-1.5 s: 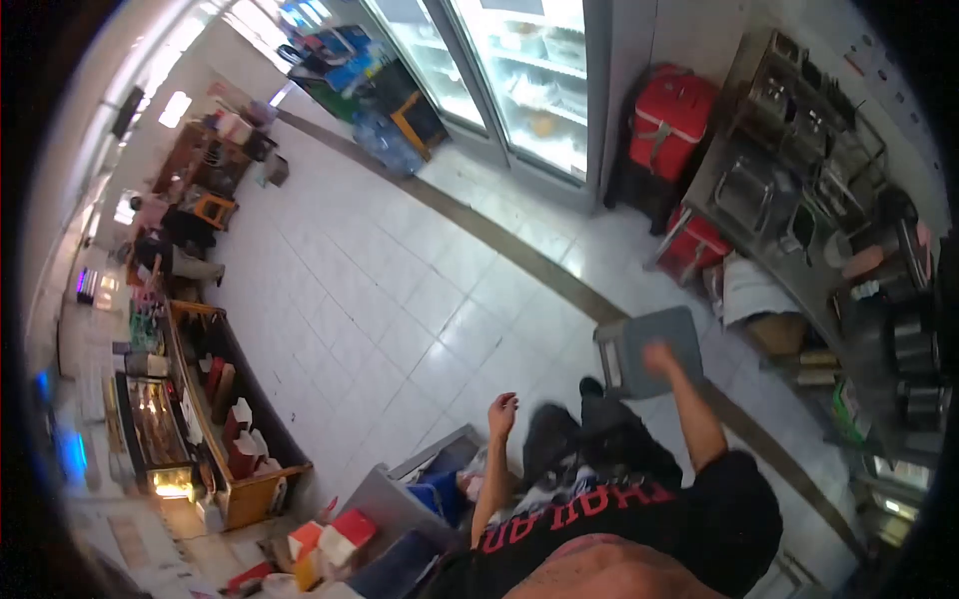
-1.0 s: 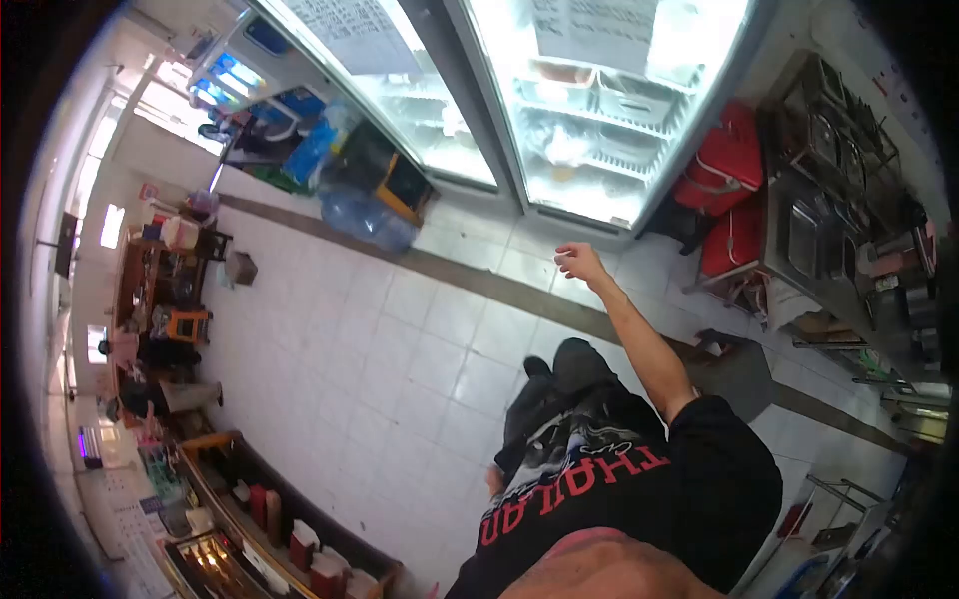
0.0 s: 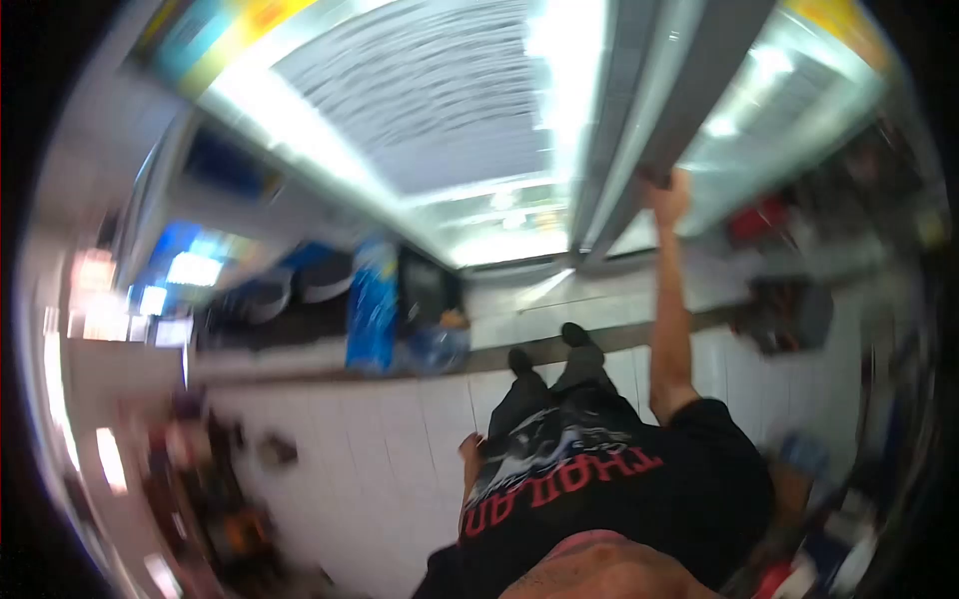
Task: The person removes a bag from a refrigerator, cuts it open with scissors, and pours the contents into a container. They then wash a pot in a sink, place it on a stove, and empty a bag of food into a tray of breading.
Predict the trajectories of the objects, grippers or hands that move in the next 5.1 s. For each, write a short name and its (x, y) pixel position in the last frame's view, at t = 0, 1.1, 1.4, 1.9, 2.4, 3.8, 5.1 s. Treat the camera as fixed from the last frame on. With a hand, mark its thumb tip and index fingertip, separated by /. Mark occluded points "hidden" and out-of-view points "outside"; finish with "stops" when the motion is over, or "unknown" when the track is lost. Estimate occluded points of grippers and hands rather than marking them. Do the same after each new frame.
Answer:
glass refrigerator door: (749, 127) (800, 315) (797, 298) (807, 210) stops
large clear plastic bag: hidden (656, 192) (658, 192) (655, 192) (640, 200) (640, 199) (631, 213)
left hand: (474, 434)/(476, 429) (653, 185)/(653, 177) (647, 201)/(644, 197) (646, 221)/(641, 202) (650, 231)/(646, 212) (648, 201)/(637, 195) (611, 179)/(611, 180)
right hand: (644, 178)/(662, 173) (801, 383)/(806, 386) (791, 371)/(798, 377) (650, 189)/(648, 190) (643, 192)/(641, 192) (615, 180)/(616, 181) (682, 224)/(682, 221)

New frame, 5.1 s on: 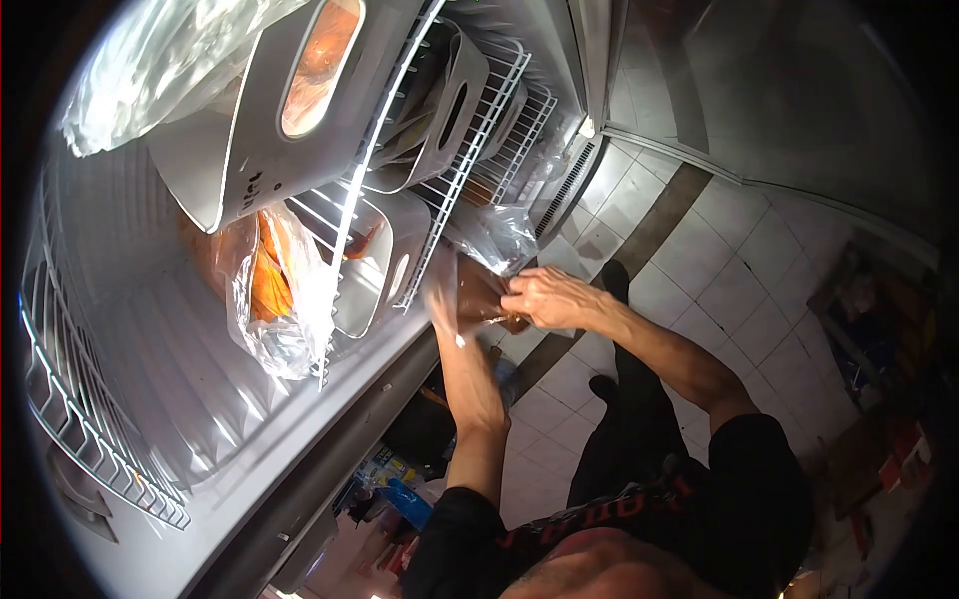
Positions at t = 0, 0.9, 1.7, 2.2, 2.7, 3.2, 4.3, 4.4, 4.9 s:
glass refrigerator door: (764, 97) (764, 97) hidden outside hidden hidden hidden hidden hidden
clear pouch of brown sauce: (479, 297) (654, 372) (815, 421) (903, 355) hidden hidden hidden hidden hidden
clear pouch of brown sauce: (479, 297) (661, 378) (821, 430) (912, 364) hidden hidden hidden hidden hidden
left hand: (431, 235)/(435, 228) (421, 247)/(420, 240) (901, 312)/(909, 298) (843, 227)/(840, 211) (887, 168)/(879, 166) unknown
right hand: (526, 307)/(522, 305) (690, 401)/(692, 397) (826, 448)/(829, 444) (917, 380)/(917, 375) unknown

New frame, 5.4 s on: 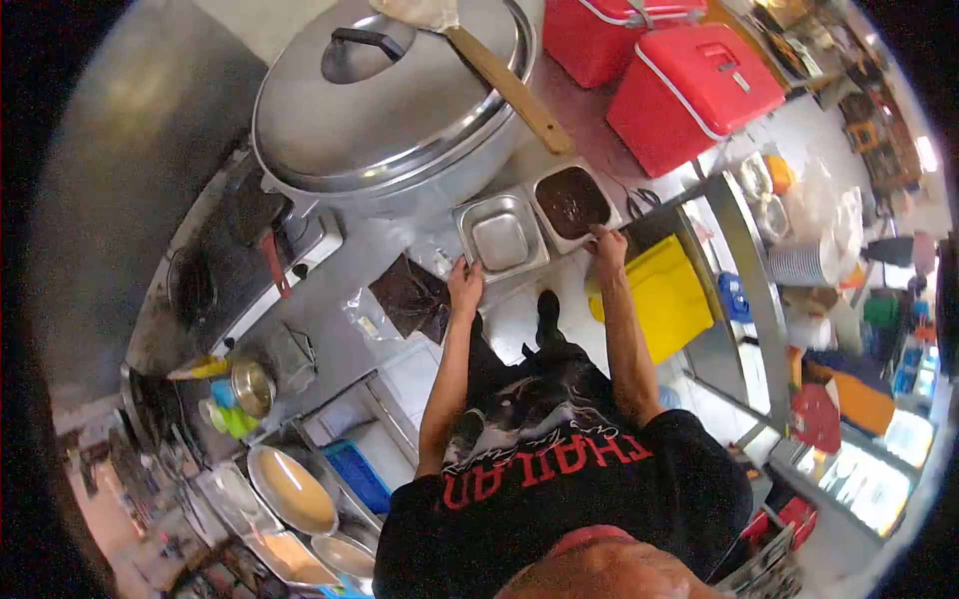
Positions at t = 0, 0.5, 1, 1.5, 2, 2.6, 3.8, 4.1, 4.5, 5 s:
clear pouch of brown sauce: (402, 302) (402, 302) (407, 314) (294, 394) (293, 408) (476, 349) (683, 264) (661, 263) (652, 245) (650, 240)
steel pan of chili paste: (572, 204) (646, 231) (512, 294) (362, 294) (341, 306) stops
square steel pan: (501, 235) (548, 210) stops
left hand: (478, 262)/(476, 257) (529, 243)/(526, 240) (366, 320)/(361, 328) (274, 402)/(272, 408) (263, 432)/(262, 439) (441, 400)/(425, 398) (699, 255)/(702, 253) (673, 251)/(675, 247) (664, 227)/(669, 227) (667, 229)/(667, 223)
right hand: (595, 225)/(595, 227) (672, 257)/(673, 254) (553, 313)/(550, 304) (391, 305)/(393, 297) (357, 333)/(354, 338) (534, 294)/(531, 293) (717, 263)/(723, 259) (692, 262)/(695, 252) (678, 240)/(686, 233) (689, 234)/(693, 229)

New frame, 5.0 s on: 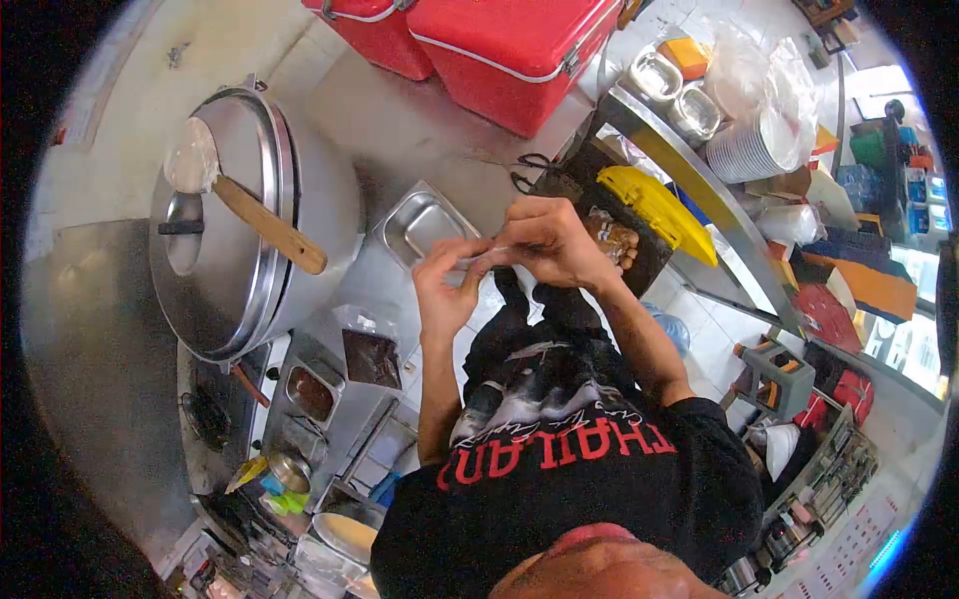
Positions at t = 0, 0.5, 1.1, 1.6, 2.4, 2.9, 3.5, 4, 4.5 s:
clear pouch of brown sauce: (491, 261) (482, 258) (562, 245) (654, 269) (694, 295) (692, 296) (684, 298) (684, 300) (676, 301)
black-handled scissors: (521, 171) (517, 168) (546, 218) (712, 297) (722, 322) (719, 338) (713, 316) (711, 317) (703, 321)
left hand: (488, 255)/(483, 250) (460, 257)/(455, 258) (539, 213)/(529, 217) (652, 225)/(651, 229) (699, 264)/(707, 262) (694, 268)/(699, 268) (692, 276)/(696, 273) (696, 280)/(699, 275) (684, 283)/(690, 282)
right hand: (509, 254)/(511, 246) (532, 175)/(533, 163) (557, 231)/(558, 231) (696, 346)/(727, 320) (713, 360)/(746, 347) (708, 371)/(733, 344) (698, 360)/(731, 342) (698, 357)/(721, 332) (691, 360)/(707, 339)

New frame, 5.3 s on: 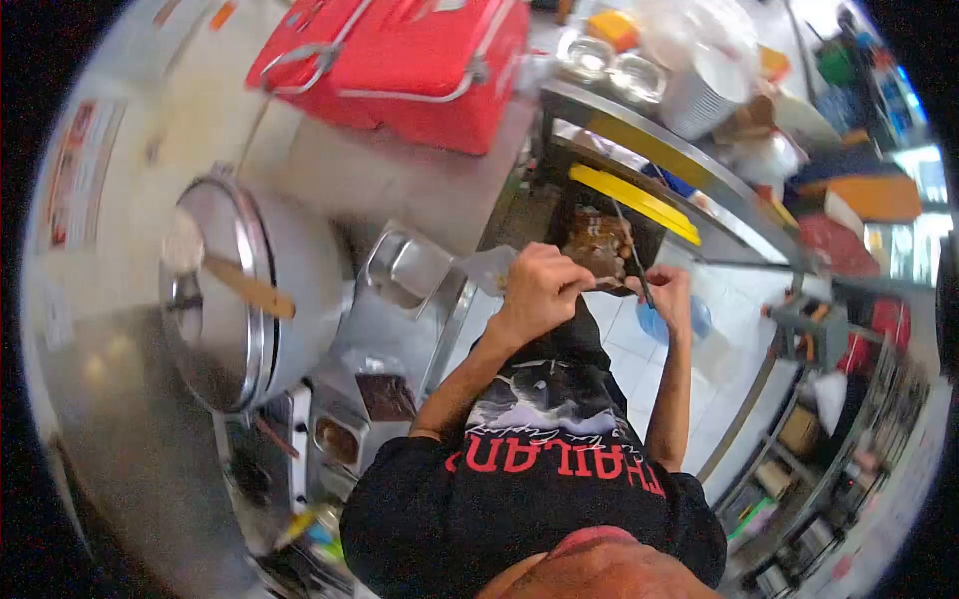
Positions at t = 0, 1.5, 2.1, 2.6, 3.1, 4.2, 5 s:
clear pouch of brown sauce: (584, 273) (417, 326) (425, 316) (430, 304) (431, 289) (415, 295) (419, 274)
black-handled scissors: (637, 267) (480, 197) stops
left hand: (581, 283)/(583, 283) (386, 301)/(386, 300) (401, 286)/(395, 295) (398, 282)/(407, 293) (413, 295)/(421, 289) (378, 285)/(396, 267) (414, 265)/(416, 255)
right hand: (628, 282)/(642, 278) (437, 337)/(422, 328) (428, 302)/(423, 312) (426, 279)/(429, 289) (415, 265)/(423, 251) (388, 298)/(379, 288) (425, 273)/(428, 261)

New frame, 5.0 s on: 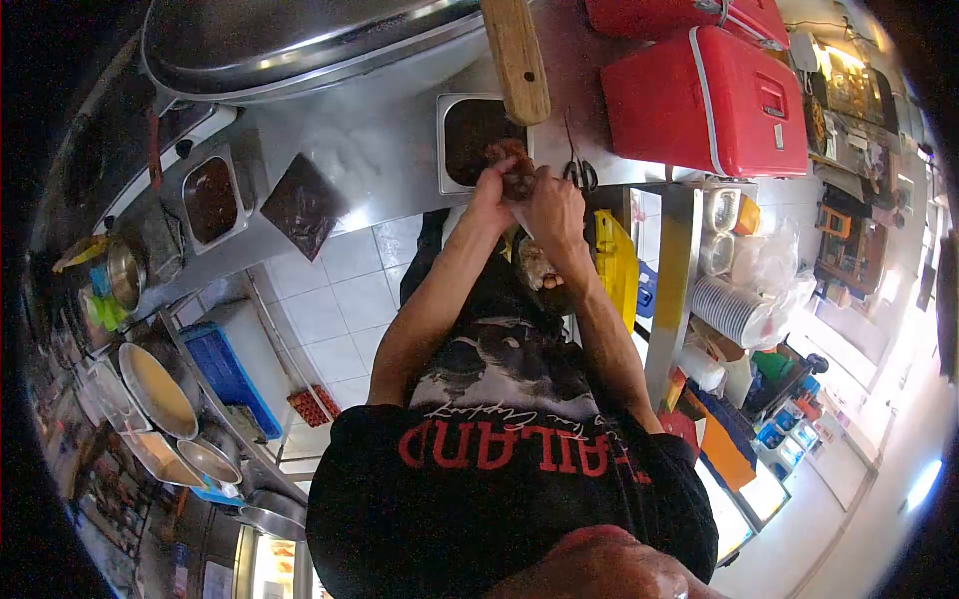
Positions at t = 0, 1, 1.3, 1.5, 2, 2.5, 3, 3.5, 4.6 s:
left hand: (510, 158)/(524, 156) (506, 156)/(517, 156) (506, 158)/(521, 159) (503, 159)/(522, 159) (506, 156)/(520, 160) (510, 155)/(520, 170) (511, 158)/(520, 170) (516, 161)/(523, 175) (518, 178)/(519, 178)
right hand: (529, 189)/(541, 184) (520, 187)/(510, 185) (530, 185)/(514, 189) (510, 195)/(506, 192) (507, 191)/(516, 189) (534, 188)/(517, 180) (510, 182)/(512, 179) (504, 197)/(516, 187) (515, 153)/(519, 150)

